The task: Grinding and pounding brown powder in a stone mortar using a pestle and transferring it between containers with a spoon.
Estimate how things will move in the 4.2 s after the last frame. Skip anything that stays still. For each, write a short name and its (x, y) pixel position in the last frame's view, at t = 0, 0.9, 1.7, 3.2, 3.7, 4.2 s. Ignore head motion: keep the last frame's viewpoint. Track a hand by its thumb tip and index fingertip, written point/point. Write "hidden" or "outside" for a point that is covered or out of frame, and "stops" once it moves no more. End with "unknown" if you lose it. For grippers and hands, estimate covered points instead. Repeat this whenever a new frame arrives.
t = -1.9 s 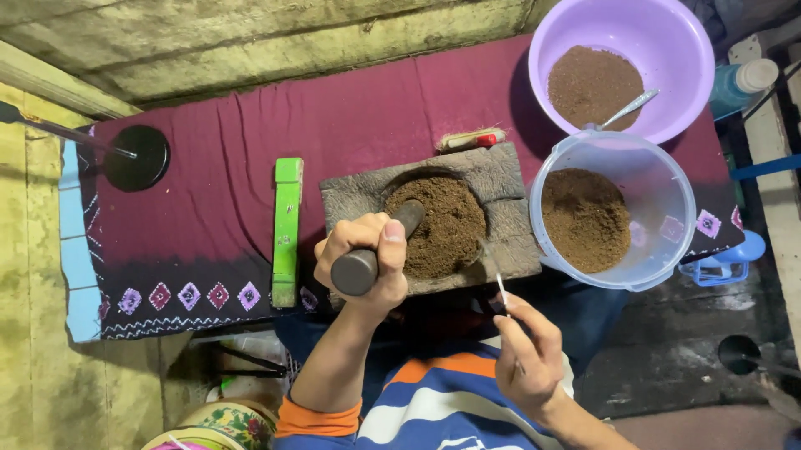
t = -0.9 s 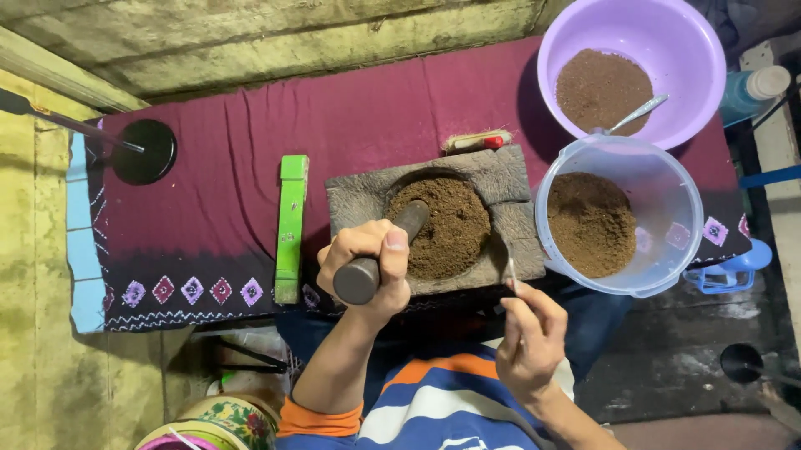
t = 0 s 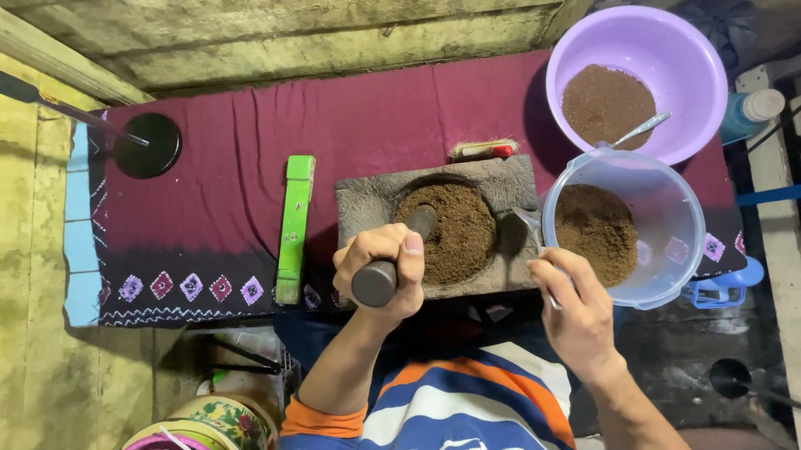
metal spoon: (536, 247) (512, 269) (531, 224) (516, 267) (529, 258) (514, 292)
right hand: (546, 273)/(533, 265) (515, 295)/(509, 284) (546, 257)/(535, 243) (521, 302)/(511, 291) (523, 291)/(522, 278) (520, 330)/(513, 314)

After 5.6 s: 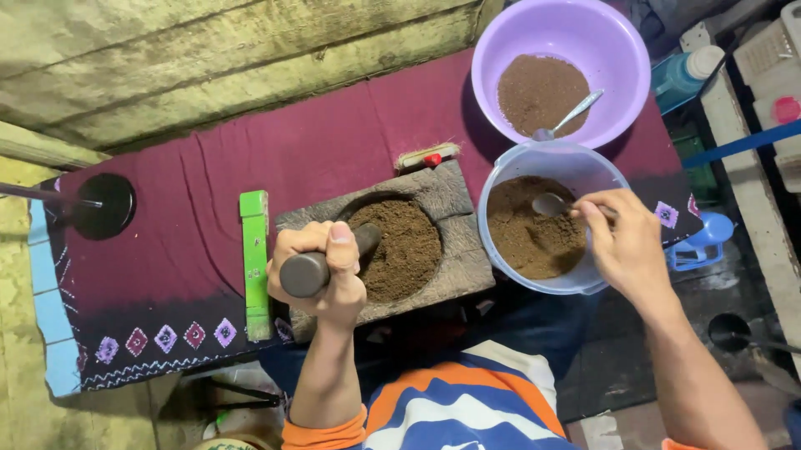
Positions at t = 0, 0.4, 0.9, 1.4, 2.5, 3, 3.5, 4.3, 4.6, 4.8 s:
dark cylindrical pestle: (335, 257) (344, 257) (337, 266) (340, 274) (246, 369) (324, 278) (330, 272) (325, 249) stops
metal spoon: (573, 209) (525, 205) (529, 206) (563, 206) (408, 243) (567, 208) (534, 226) (543, 223) (581, 211) (598, 203)
left hand: (340, 225)/(331, 252) (340, 225)/(342, 261) (332, 237)/(338, 274) (347, 248)/(339, 272) (261, 316)/(262, 373) (351, 230)/(344, 264) (341, 231)/(330, 263) (350, 205)/(340, 230) (342, 191)/(336, 221) (336, 194)/(331, 225)
right hand: (589, 205)/(576, 210) (515, 199)/(511, 203) (524, 194)/(518, 203) (577, 185)/(563, 197) (412, 243)/(406, 243) (596, 201)/(586, 206) (526, 221)/(525, 228) (545, 204)/(538, 222) (596, 188)/(586, 199) (624, 176)/(610, 189)

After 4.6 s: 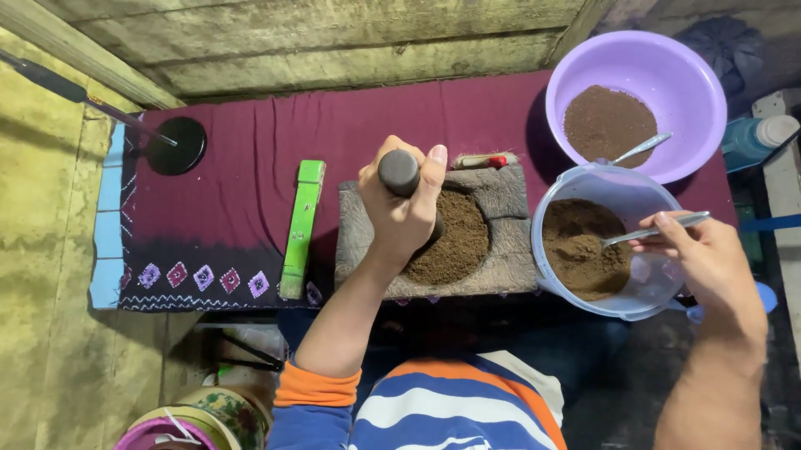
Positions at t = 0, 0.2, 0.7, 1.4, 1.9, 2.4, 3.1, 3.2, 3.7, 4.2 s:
dark cylindrical pestle: (411, 196) (408, 198) (395, 214) (409, 203) (407, 220) (404, 224) (407, 218) (409, 219) stops
metal spoon: (635, 235) (653, 231) (564, 207) (589, 224) (595, 240) (565, 261) (565, 261) (564, 261) (615, 262) (666, 247)
translucent plastic bucket of brown powder: (608, 240) (608, 240) (608, 240) (608, 240) (608, 240) (608, 240) (610, 241) (608, 241) (656, 246) (715, 230)
left hand: (439, 153)/(425, 180) (433, 155)/(420, 183) (415, 172)/(407, 204) (445, 166)/(428, 191) (438, 186)/(419, 209) (443, 196)/(423, 209) (411, 209)/(436, 209) (413, 206)/(437, 208) (417, 205)/(438, 207) (412, 205)/(432, 208)
right hand: (656, 215)/(641, 225) (686, 209)/(668, 221) (594, 185)/(577, 194) (618, 235)/(614, 230) (593, 233)/(596, 232) (601, 227)/(596, 205) (547, 303)/(554, 272) (556, 290)/(559, 277) (615, 301)/(608, 287) (666, 276)/(667, 264)

